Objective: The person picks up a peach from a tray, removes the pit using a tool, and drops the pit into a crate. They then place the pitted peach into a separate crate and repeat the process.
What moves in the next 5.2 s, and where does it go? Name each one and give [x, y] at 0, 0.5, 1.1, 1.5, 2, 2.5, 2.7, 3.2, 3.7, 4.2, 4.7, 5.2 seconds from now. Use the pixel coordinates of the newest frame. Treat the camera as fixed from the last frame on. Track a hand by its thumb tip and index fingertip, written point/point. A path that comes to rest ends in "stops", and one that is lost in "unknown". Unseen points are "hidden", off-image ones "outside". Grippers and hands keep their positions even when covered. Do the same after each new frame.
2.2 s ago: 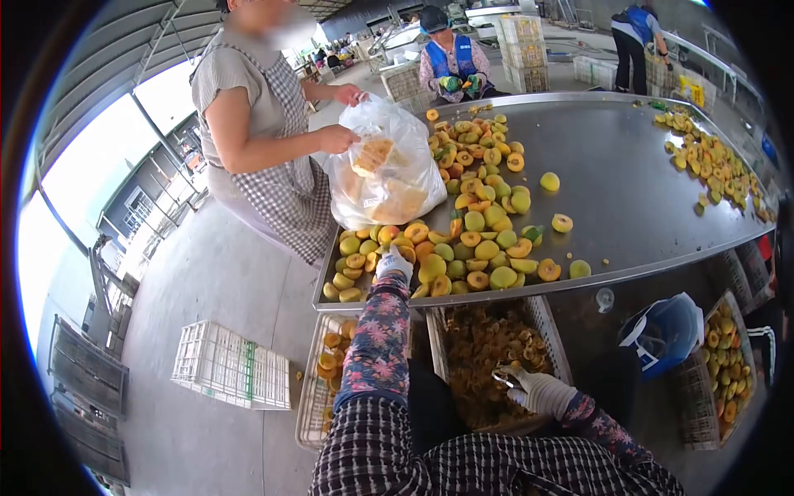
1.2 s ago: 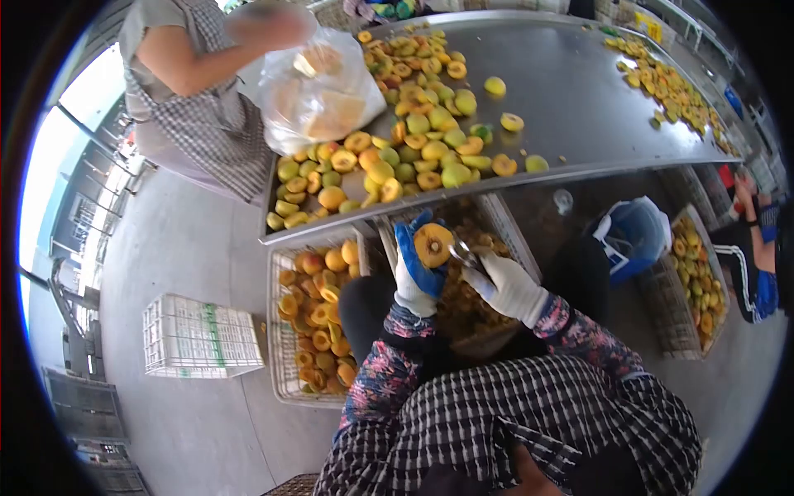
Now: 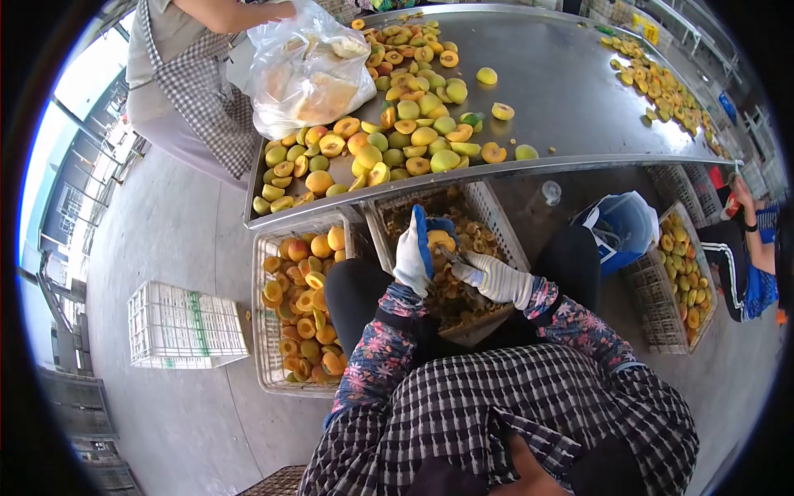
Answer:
metal pitting tool: [454, 259] [453, 265] [450, 260] [457, 256] [449, 258] [447, 259] [446, 257] [448, 256] [444, 259] [470, 269] [464, 271] [466, 277]
yellow peach half: [439, 242] [440, 241] [448, 246] [450, 242] [445, 242] [445, 240] [441, 242] [443, 243] [435, 240] [345, 248] hidden hidden
left hand: [414, 210]/[445, 222] [421, 207]/[444, 225] [435, 212]/[456, 230] [431, 214]/[449, 224] [416, 212]/[449, 225] [414, 213]/[443, 223] [404, 217]/[439, 222] [410, 216]/[441, 223] [399, 221]/[430, 219] [315, 235]/[329, 220] [362, 171]/[353, 166] [367, 152]/[351, 148]
right hand: [454, 270]/[451, 268] [451, 272]/[451, 265] [455, 271]/[451, 275] [456, 260]/[445, 270] [452, 265]/[444, 266] [451, 271]/[447, 266] [449, 263]/[441, 272] [451, 268]/[441, 276] [455, 273]/[441, 276] [472, 277]/[471, 264] [473, 283]/[464, 266] [473, 288]/[463, 267]

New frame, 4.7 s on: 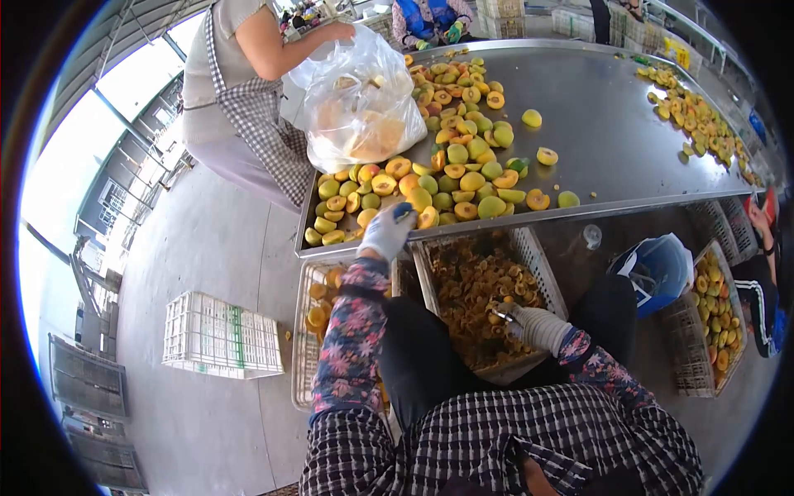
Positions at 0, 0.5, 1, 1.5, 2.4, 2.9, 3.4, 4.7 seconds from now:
metal pitting tool: [502, 315] [504, 322] [497, 319] [497, 278] [515, 271] [494, 291] [484, 300] [494, 304]
orange-yellow peach half: [367, 218] [367, 218] [406, 236] [470, 265] [486, 272] [479, 284] [477, 283] [493, 286]
left hand: [412, 216]/[404, 209] [417, 196]/[402, 191] [376, 196]/[362, 189] [472, 265]/[471, 246] [467, 275]/[483, 250] [454, 263]/[472, 262] [474, 271]/[478, 264] [486, 253]/[503, 271]
right hand: [510, 328]/[503, 310] [510, 332]/[502, 312] [502, 331]/[503, 307] [502, 299]/[506, 275] [513, 293]/[516, 277] [495, 311]/[504, 298] [486, 314]/[488, 318] [493, 313]/[493, 324]

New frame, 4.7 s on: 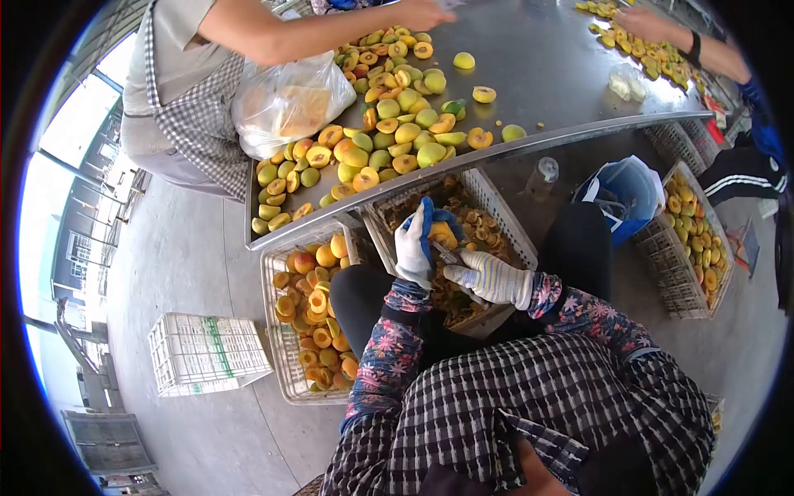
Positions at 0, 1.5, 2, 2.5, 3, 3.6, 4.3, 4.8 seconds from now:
metal pitting tool: [445, 254] [468, 253] [461, 220] [451, 234] [448, 243] [436, 246] [434, 252] [441, 244]
greenish-yellow peach half: [342, 191] hidden [401, 213] [432, 227] [427, 234] [421, 233] [429, 241] [430, 226]
left hand: [425, 202]/[449, 218] [349, 186]/[331, 184] [373, 199]/[389, 193] [413, 206]/[427, 201] [405, 212]/[426, 210] [388, 213]/[421, 213] [413, 206]/[434, 223] [410, 197]/[435, 210]
right hand: [445, 265]/[449, 276] [476, 268]/[474, 250] [469, 244]/[466, 228] [457, 252]/[467, 235] [452, 260]/[460, 242] [434, 260]/[431, 248] [445, 262]/[446, 278] [452, 248]/[457, 275]

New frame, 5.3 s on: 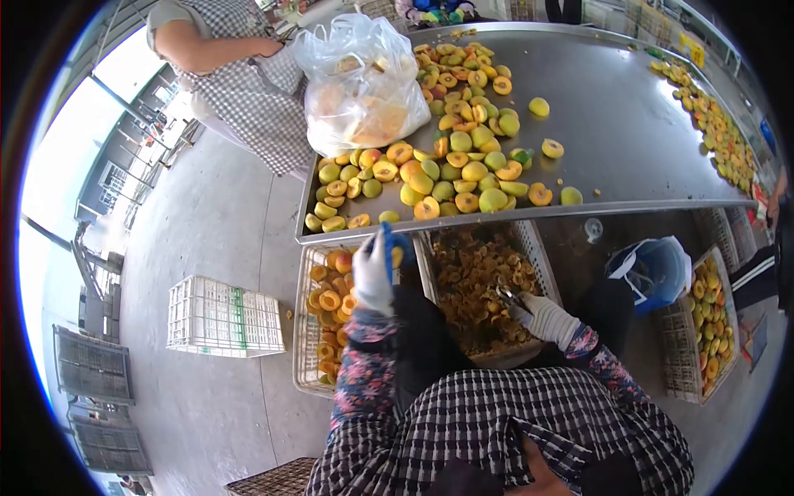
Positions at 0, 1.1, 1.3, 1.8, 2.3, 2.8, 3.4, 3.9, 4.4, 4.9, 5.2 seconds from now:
metal pitting tool: [510, 298] [488, 287] [486, 290] [467, 231] [470, 246] [475, 242] [478, 246] [471, 250] [472, 251] [469, 259] [485, 265]
yellow peach half: hidden hidden hidden [426, 220] [450, 228] [455, 223] [458, 229] [453, 230] [456, 231] [468, 239] [486, 244]
left hand: [388, 233]/[396, 234] [410, 168]/[395, 165] [395, 167]/[382, 164] [421, 214]/[410, 191] [452, 218]/[433, 197] [443, 206]/[448, 195] [440, 209]/[446, 198] [441, 217]/[451, 199] [431, 208]/[457, 206] [450, 204]/[480, 214] [480, 214]/[492, 221]
right hand: [512, 308]/[517, 301] [489, 300]/[497, 293] [487, 305]/[495, 301] [472, 257]/[475, 241] [476, 263]/[484, 239] [477, 256]/[487, 235] [481, 266]/[488, 245] [468, 263]/[465, 263] [469, 266]/[471, 259] [485, 257]/[476, 286] [500, 264]/[490, 292]

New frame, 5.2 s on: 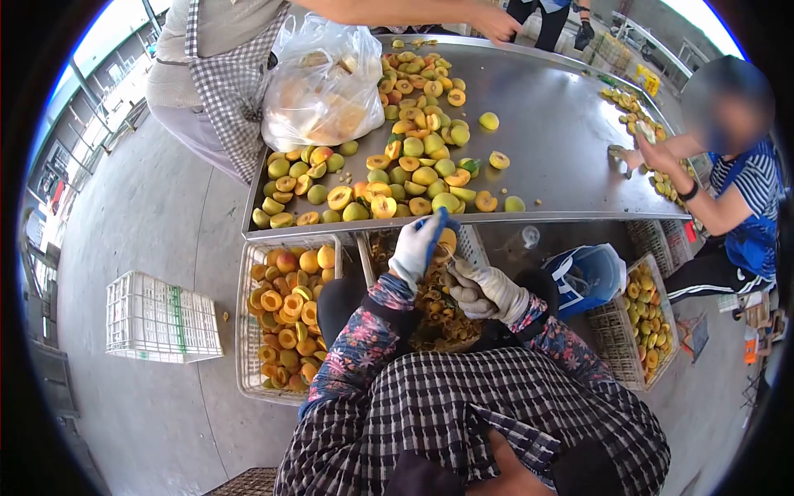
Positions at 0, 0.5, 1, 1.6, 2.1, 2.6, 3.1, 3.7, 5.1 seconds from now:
metal pitting tool: [448, 262] [466, 293] [463, 298] [439, 254] [437, 262] [420, 262] [428, 267] [427, 268] [416, 275]
yellow peach half: [383, 207] [383, 207] [396, 221] [416, 242] [422, 262] [409, 249] [415, 251] [417, 251] [401, 267]
left hand: [441, 215]/[451, 223] [327, 222]/[318, 225] [400, 202]/[378, 189] [414, 229]/[401, 205] [435, 257]/[416, 228] [389, 242]/[405, 224] [397, 243]/[415, 226] [394, 242]/[415, 225] [391, 252]/[403, 253]
right hand: [462, 260]/[452, 286] [472, 306]/[468, 282] [468, 310]/[467, 288] [443, 274]/[449, 253] [446, 280]/[450, 264] [423, 284]/[430, 262] [428, 283]/[429, 267] [425, 288]/[428, 268] [422, 296]/[430, 272]

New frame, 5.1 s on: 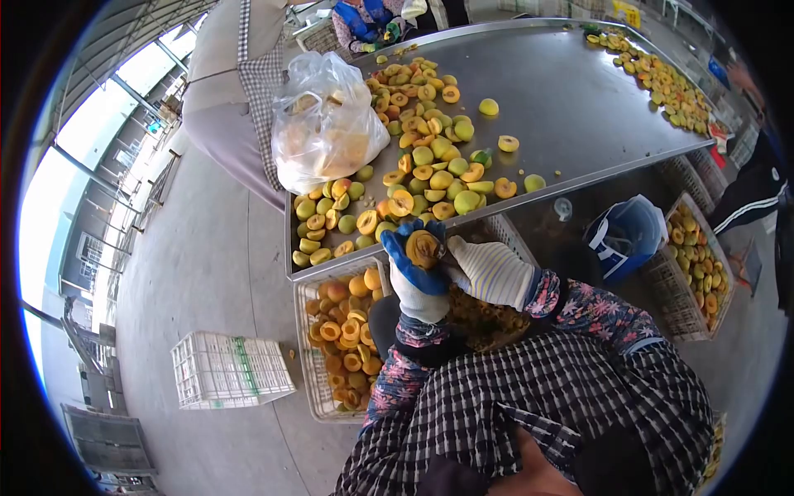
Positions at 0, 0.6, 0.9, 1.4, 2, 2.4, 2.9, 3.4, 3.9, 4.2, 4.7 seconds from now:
metal pitting tool: [439, 253] [444, 268] [447, 263] [445, 269] [448, 266] [449, 267] [446, 268] [440, 273] [447, 265] stops
yellow peach half: [423, 248] [427, 258] [429, 254] [431, 254] [435, 253] [436, 257] [432, 254] [427, 256] [437, 252] [446, 253] [440, 250]
left hand: [409, 235]/[421, 235] [400, 240]/[426, 238] [398, 236]/[424, 237] [406, 242]/[427, 235] [402, 242]/[426, 233] [414, 235]/[439, 237] [406, 233]/[432, 235] [394, 239]/[425, 237] [419, 232]/[432, 231] [429, 226]/[446, 236] [411, 225]/[434, 232]
right hand: [450, 272]/[452, 248] [447, 285]/[441, 262] [451, 279]/[444, 251] [451, 279]/[444, 255] [449, 281]/[450, 264] [447, 280]/[443, 267] [444, 285]/[445, 273] [438, 285]/[438, 281] [444, 269]/[443, 263] [445, 274]/[449, 283] [445, 268]/[451, 281]

